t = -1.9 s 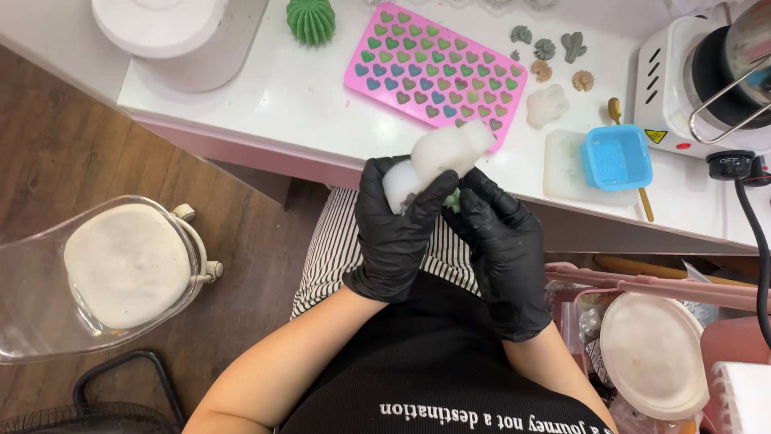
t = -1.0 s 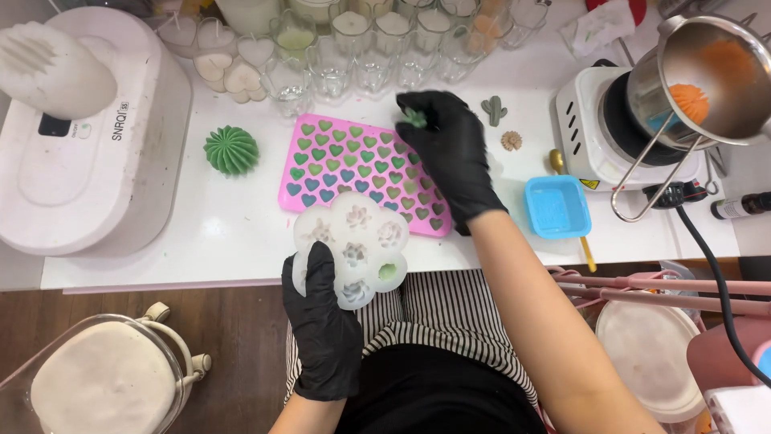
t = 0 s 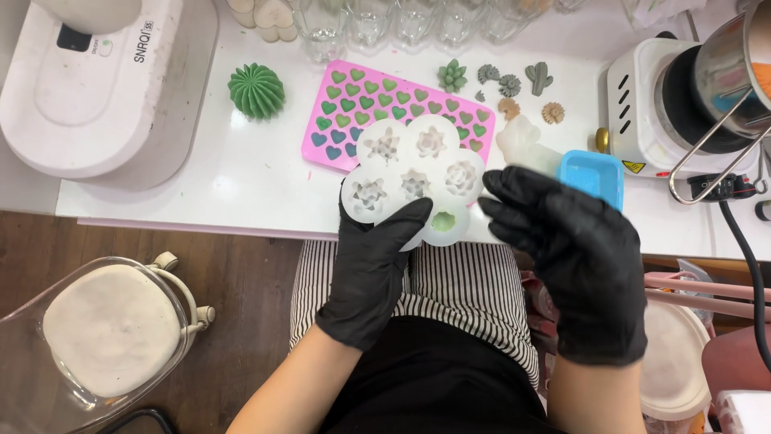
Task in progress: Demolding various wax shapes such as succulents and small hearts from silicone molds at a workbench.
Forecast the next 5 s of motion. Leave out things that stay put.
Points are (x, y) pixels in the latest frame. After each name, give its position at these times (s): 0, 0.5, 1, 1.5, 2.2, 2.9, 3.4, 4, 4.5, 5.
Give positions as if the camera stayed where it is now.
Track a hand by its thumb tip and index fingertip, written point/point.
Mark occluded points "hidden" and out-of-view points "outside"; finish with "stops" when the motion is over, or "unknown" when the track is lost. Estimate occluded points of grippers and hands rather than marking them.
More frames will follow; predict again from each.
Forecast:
white flower-shaped silicone mold: (414, 182) (430, 190) (422, 201) (432, 222) (427, 227) (441, 230) (450, 234) (433, 233) (434, 236) (419, 220)
green wax rosette succulent: (443, 221) (467, 226) (455, 242) (457, 276) (454, 278) (445, 283) (465, 284) (448, 288) (448, 288) (449, 261)
left hand: (418, 217)/(391, 166) (445, 223)/(398, 182) (434, 232)/(392, 191) (444, 259)/(402, 212) (437, 260)/(401, 211) (421, 263)/(429, 234) (436, 268)/(440, 252) (434, 274)/(426, 238) (440, 273)/(430, 242) (431, 256)/(423, 232)
right hand: (571, 198)/(523, 173) (508, 272)/(502, 222) (498, 263)/(502, 230) (463, 282)/(477, 251) (468, 283)/(488, 261) (473, 261)/(472, 227) (498, 250)/(476, 230) (481, 288)/(478, 239) (466, 288)/(465, 234) (463, 266)/(458, 241)

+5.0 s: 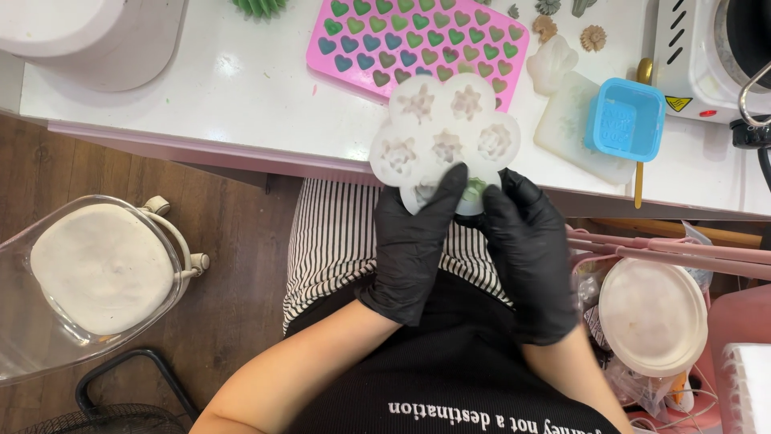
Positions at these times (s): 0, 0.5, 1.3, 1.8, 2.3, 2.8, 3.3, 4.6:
white flower-shaped silicone mold: (446, 145) (438, 145) (469, 158) (461, 154) (473, 154) (485, 139) (468, 125) (493, 207)
green wax rosette succulent: (475, 190) (466, 191) (491, 209) (482, 205) (494, 206) (513, 188) (541, 187) (589, 102)
left hand: (460, 179)/(450, 156) (445, 184)/(445, 159) (473, 199)/(465, 167) (458, 187)/(463, 168) (474, 190)/(472, 162) (486, 176)/(480, 150) (550, 215)/(542, 158) (623, 112)/(627, 73)
right hand: (488, 198)/(483, 174) (490, 197)/(488, 169) (523, 181)/(500, 163) (502, 192)/(487, 183) (515, 194)/(494, 184) (530, 184)/(511, 172) (530, 200)/(508, 178) (546, 220)/(516, 205)

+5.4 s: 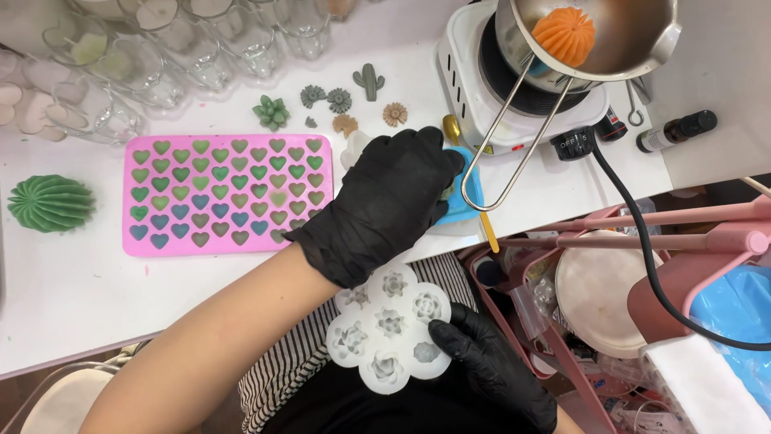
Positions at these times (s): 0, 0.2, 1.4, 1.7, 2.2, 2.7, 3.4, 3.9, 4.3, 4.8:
white flower-shaped silicone mold: (389, 323) (395, 321) (412, 315) (413, 316) (404, 322) (400, 322) (411, 330) (228, 298) (110, 294) (99, 312)
spiky green wax succulent: (271, 112) (271, 112) (279, 115) (284, 112) (461, 187) (455, 200) (455, 200) (455, 200) (455, 200) (346, 294)
green wax rosette succulent: (448, 188) (444, 190) (437, 223) (437, 223) (437, 223) (437, 223) (437, 223) (437, 223) (437, 223) (367, 336)
blue square container: (459, 190) (459, 190) (459, 190) (459, 190) (459, 190) (459, 190) (459, 190) (459, 190) (465, 210) (340, 332)
left hand: (441, 206)/(455, 168) (451, 214)/(451, 170) (287, 136)/(263, 87) (292, 131)/(274, 83) (460, 209)/(475, 163) (451, 181)/(465, 166) (340, 226)/(341, 190) (71, 365)/(85, 307) (26, 359)/outside (239, 302)/(336, 262)
right hand: (437, 327)/(420, 311) (445, 327)/(430, 308) (453, 325)/(434, 308) (453, 327)/(436, 307) (449, 332)/(430, 311) (450, 335)/(429, 319) (456, 345)/(439, 316) (370, 319)/(371, 268) (450, 257)/(458, 241) (395, 370)/(377, 376)

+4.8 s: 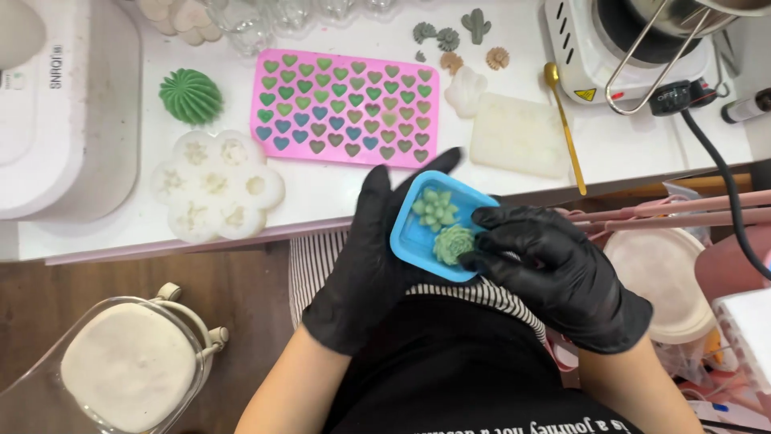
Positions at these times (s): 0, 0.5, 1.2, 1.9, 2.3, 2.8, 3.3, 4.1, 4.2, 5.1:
spiky green wax succulent: (435, 209) (429, 203) (433, 229) (408, 226) (305, 200) outside outside stops
green wax rosette succulent: (454, 245) (456, 231) (474, 247) (443, 240) (331, 220) outside outside stops
blue square container: (443, 225) (443, 217) (455, 243) (426, 239) (315, 212) outside outside stops
pink silicone heart mold: (345, 108) (345, 108) (345, 108) (345, 108) (345, 108) (345, 108) (345, 108) (327, 119) (326, 120) (392, 179)
small blue wax heart: (263, 133) (263, 133) (263, 133) (263, 133) (263, 133) (263, 133) (263, 133) (263, 133) (263, 133) (314, 211)
small blue wax heart: (281, 143) (281, 143) (281, 143) (281, 143) (281, 143) (281, 143) (281, 143) (281, 143) (281, 143) (338, 219)
left hand: (379, 168)/(454, 157) (391, 185)/(440, 161) (403, 217)/(445, 187) (375, 225)/(407, 191) (254, 222)/(272, 190) outside (202, 209)/(114, 163) (226, 216)/(177, 166) (220, 217)/(190, 177) (300, 229)/(315, 236)
right hand: (490, 266)/(483, 259) (489, 258)/(476, 217) (442, 253)/(440, 209) (406, 250)/(407, 209) (325, 231)/(302, 188) (360, 183)/(339, 157) (388, 187)/(372, 164) (389, 184)/(378, 161) (397, 184)/(380, 162) (479, 225)/(452, 202)

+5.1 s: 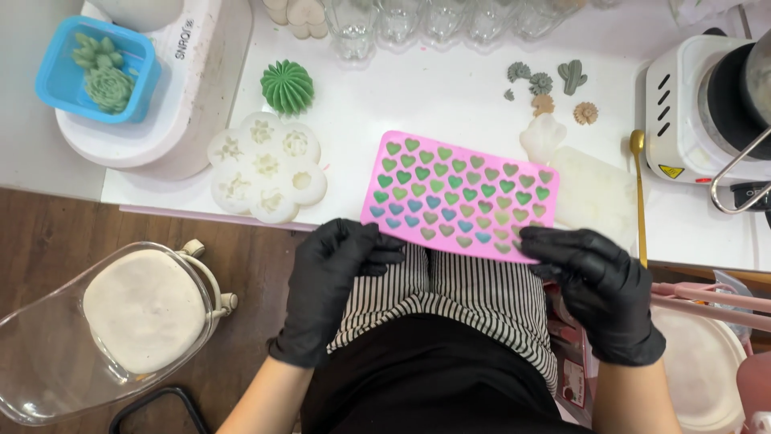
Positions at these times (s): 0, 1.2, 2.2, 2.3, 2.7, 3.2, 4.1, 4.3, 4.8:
pink silicone heart mold: (460, 198) (421, 187) (418, 185) (419, 183) (426, 178) (424, 187) (409, 189) (413, 189) (412, 184)
small blue wax heart: (377, 211) (349, 241) (384, 230) (387, 226) (404, 228) (390, 206) (321, 38) stops
small blue wax heart: (393, 223) (384, 239) hidden hidden hidden hidden (379, 242) (379, 242) (378, 235)
left hand: (369, 228)/(378, 237) (332, 260)/(343, 261) (361, 260)/(355, 249) (363, 253)/(357, 242) (372, 258)/(371, 248) (355, 255)/(356, 249) (343, 241)/(345, 251) (341, 239)/(336, 249) (337, 250)/(358, 254)
right hand: (545, 265)/(526, 237) (408, 292)/(392, 253) (371, 261)/(370, 209) (372, 253)/(378, 191) (388, 243)/(386, 203) (380, 216)/(372, 186) (398, 179)/(396, 139) (378, 223)/(369, 189) (372, 213)/(363, 190)

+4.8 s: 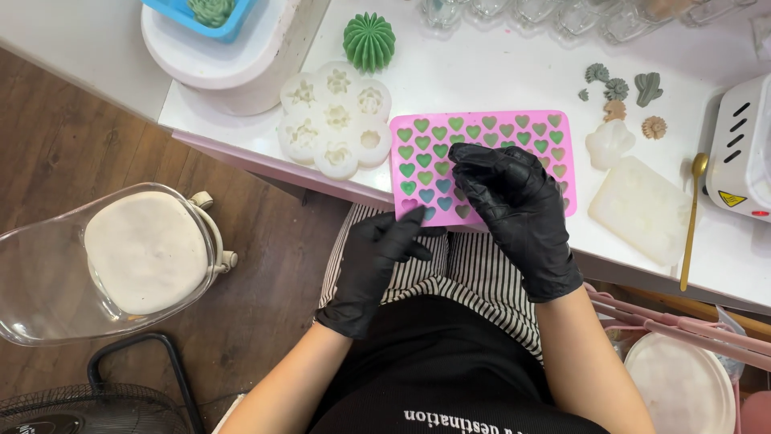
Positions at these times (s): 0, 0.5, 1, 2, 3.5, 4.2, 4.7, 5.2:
small blue wax heart: (429, 213) (433, 210) (430, 206) (432, 200) hidden outside stops
left hand: (413, 215)/(428, 224) (418, 229)/(422, 217) (424, 224)/(420, 219) (410, 222)/(415, 211) (417, 219)/(411, 210) (433, 200)/(400, 192) (411, 197)/(411, 218) (411, 197)/(406, 222)
right hand: (463, 183)/(462, 157) (428, 236)/(432, 180) (429, 237)/(432, 180) (426, 217)/(427, 173) outside (454, 162)/(452, 125) (464, 168)/(458, 146) (465, 206)/(431, 194)

